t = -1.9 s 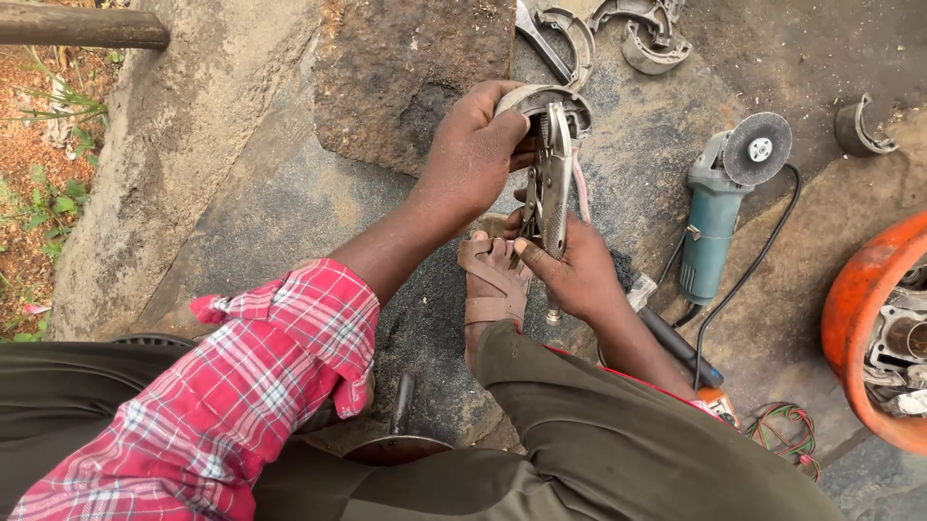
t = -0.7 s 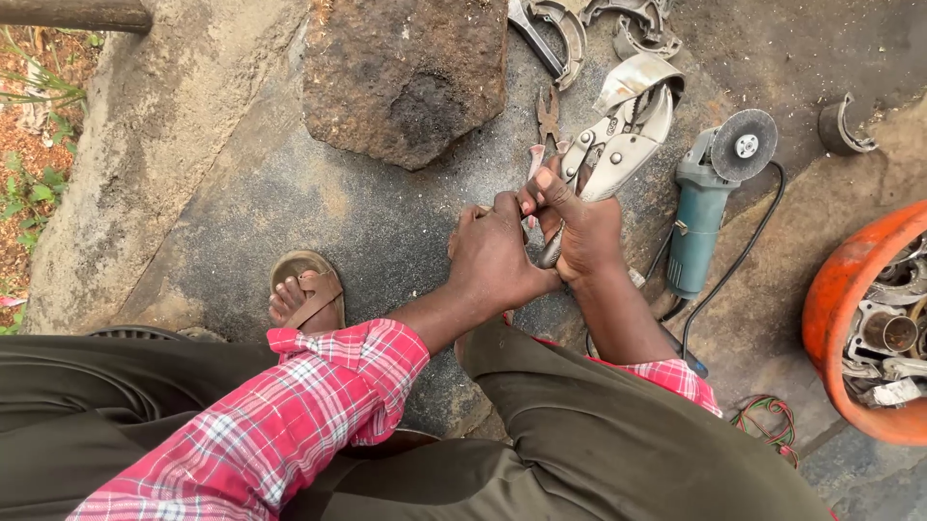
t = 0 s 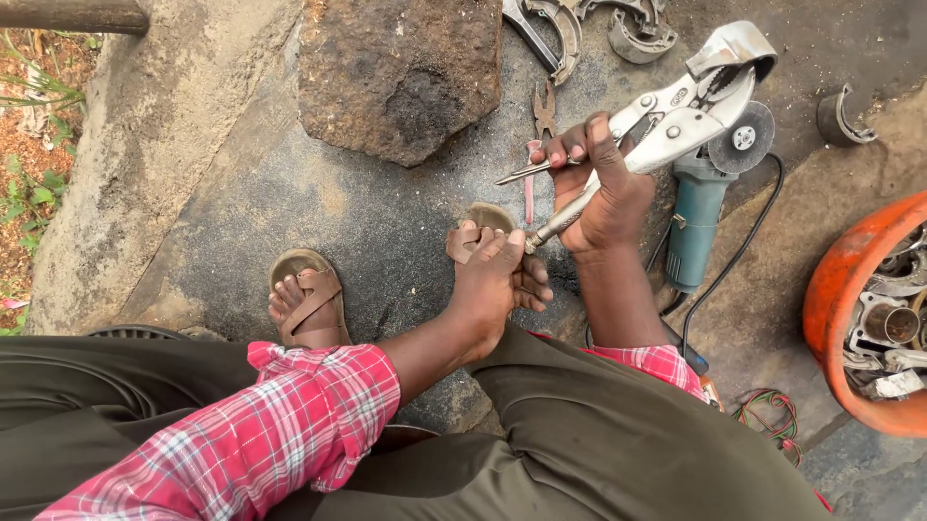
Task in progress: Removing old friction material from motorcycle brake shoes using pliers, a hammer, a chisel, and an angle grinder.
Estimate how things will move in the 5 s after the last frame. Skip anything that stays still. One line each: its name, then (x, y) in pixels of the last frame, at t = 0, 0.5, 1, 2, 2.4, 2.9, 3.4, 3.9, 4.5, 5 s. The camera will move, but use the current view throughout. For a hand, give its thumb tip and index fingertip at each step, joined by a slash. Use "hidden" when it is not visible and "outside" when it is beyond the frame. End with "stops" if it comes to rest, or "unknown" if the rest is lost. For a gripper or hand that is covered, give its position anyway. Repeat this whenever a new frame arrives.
silver locking pliers: (646, 145) (612, 151) (603, 152) (547, 173) (541, 174) (540, 179) (567, 149) (555, 158) (546, 163) (607, 153)
curved metal brake shoe: (734, 45) (679, 41) (665, 48) (557, 88) (554, 90) (550, 92) (622, 47) (595, 54) (583, 63) (678, 64)
left hand: (517, 231)/(535, 248) (493, 229)/(506, 272) (494, 235)/(522, 265) (517, 125)/(527, 64) (515, 122)/(515, 69) (512, 134)/(493, 65) (486, 250)/(505, 250) (511, 264)/(459, 198) (519, 253)/(483, 211) (483, 233)/(508, 262)
right hand: (600, 125)/(592, 132) (557, 142)/(556, 137) (556, 140)/(549, 141) (506, 194)/(513, 183) (501, 200)/(503, 187) (497, 198)/(501, 188) (518, 142)/(514, 146) (498, 157)/(504, 151) (490, 160)/(502, 160) (555, 131)/(552, 135)

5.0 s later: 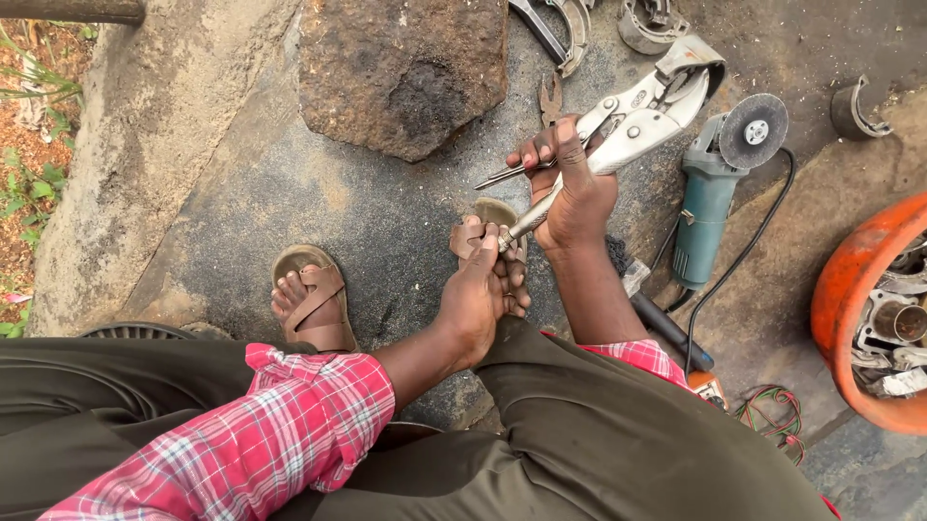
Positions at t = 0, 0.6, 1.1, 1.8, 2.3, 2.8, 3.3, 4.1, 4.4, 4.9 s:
silver locking pliers: (617, 148) (589, 150) (532, 161) (379, 103) (356, 61) (349, 68) (349, 68) (349, 68) (349, 68) (360, 77)
curved metal brake shoe: (694, 54) (653, 45) (556, 53) (405, 6) outside outside outside outside outside outside
teal angle grinder: (710, 194) (710, 194) (710, 194) (710, 194) (711, 191) (741, 152) (704, 179) (684, 201) (649, 198) (536, 120)
left hand: (487, 230)/(514, 260) (484, 233)/(507, 262) (518, 256)/(490, 236) (369, 175)/(355, 153) (349, 102)/(308, 41) (660, 303)/(652, 200) (682, 291)/(668, 260) (644, 289)/(613, 234) (519, 258)/(486, 222) (329, 125)/(324, 106)
right hand: (564, 125)/(560, 129) (540, 133)/(536, 136) (470, 168)/(486, 175) (497, 216)/(511, 183) (675, 232)/(723, 225) (670, 227)/(684, 204) (769, 186)/(688, 147) (640, 231)/(634, 206) (608, 227)/(643, 202) (535, 177)/(567, 134)

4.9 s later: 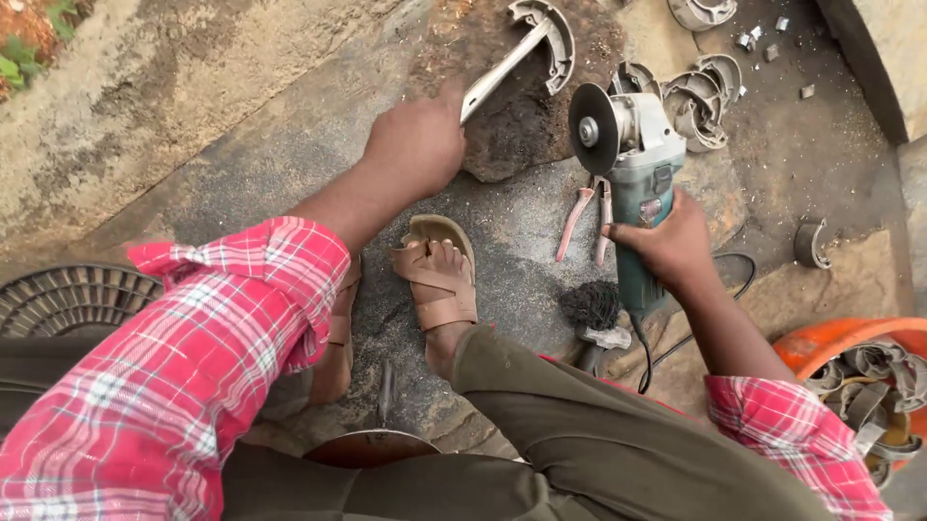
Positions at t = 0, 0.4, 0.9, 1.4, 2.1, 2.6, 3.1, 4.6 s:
silver locking pliers: (479, 93) (479, 111) (480, 116) (482, 115) stops
curved metal brake shoe: (556, 28) (561, 45) (567, 53) stops
teal angle grinder: (643, 191) (637, 173) (617, 173) (617, 172) (617, 172) (617, 169) (615, 168) (607, 172)
left hand: (442, 129)/(440, 109) (434, 148)/(425, 131) (431, 152)/(420, 136) (433, 149)/(418, 139) (435, 147)/(419, 141) (435, 146)/(418, 139) (434, 142)/(419, 140) (428, 135)/(404, 62)
right hand: (608, 234)/(642, 205) (612, 223)/(642, 186) (595, 220)/(622, 188) (593, 218)/(625, 187) (592, 216)/(623, 188) (592, 214)/(622, 187) (590, 213)/(618, 188) (582, 215)/(608, 188)

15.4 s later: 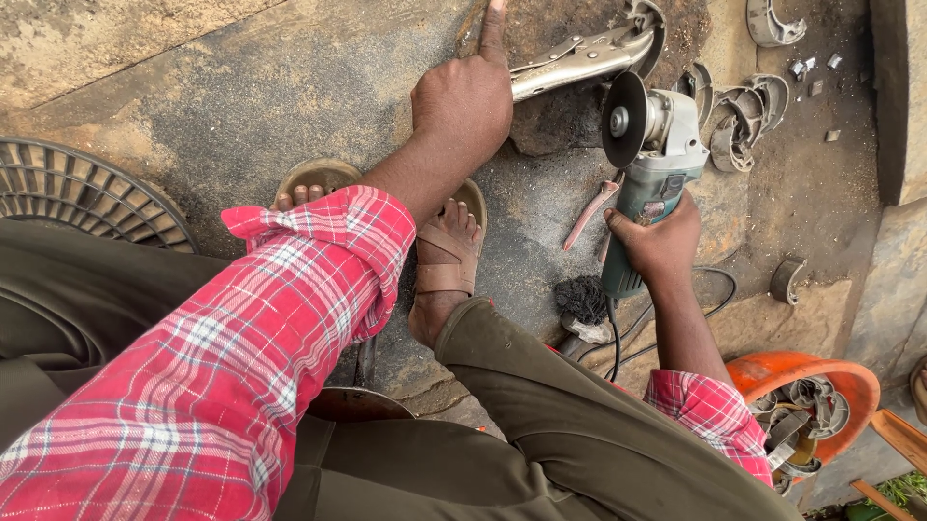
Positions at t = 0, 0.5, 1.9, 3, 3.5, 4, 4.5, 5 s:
silver locking pliers: (547, 71) (549, 71) (542, 78) (540, 81) (537, 79) (539, 82) (516, 91) (520, 113)
curved metal brake shoe: (658, 26) (657, 26) (653, 44) (638, 18) (629, 10) (635, 19) (621, 44) (630, 64)
teal angle grinder: (655, 181) (654, 180) (667, 212) (747, 238) (736, 246) (757, 265) stops
left hand: (484, 87)/outside (484, 88)/outside (485, 80)/outside (511, 129)/(461, 32) (507, 138)/(456, 52) (526, 153)/(457, 50) (509, 132)/(448, 130) (504, 151)/(452, 137)
right hand: (610, 216)/(643, 195) (609, 216)/(639, 196) (636, 231)/(649, 217) (729, 235)/(719, 231) (712, 244)/(718, 251) (725, 286)/(742, 296) (573, 245)/(594, 229) (604, 96)/(651, 52)

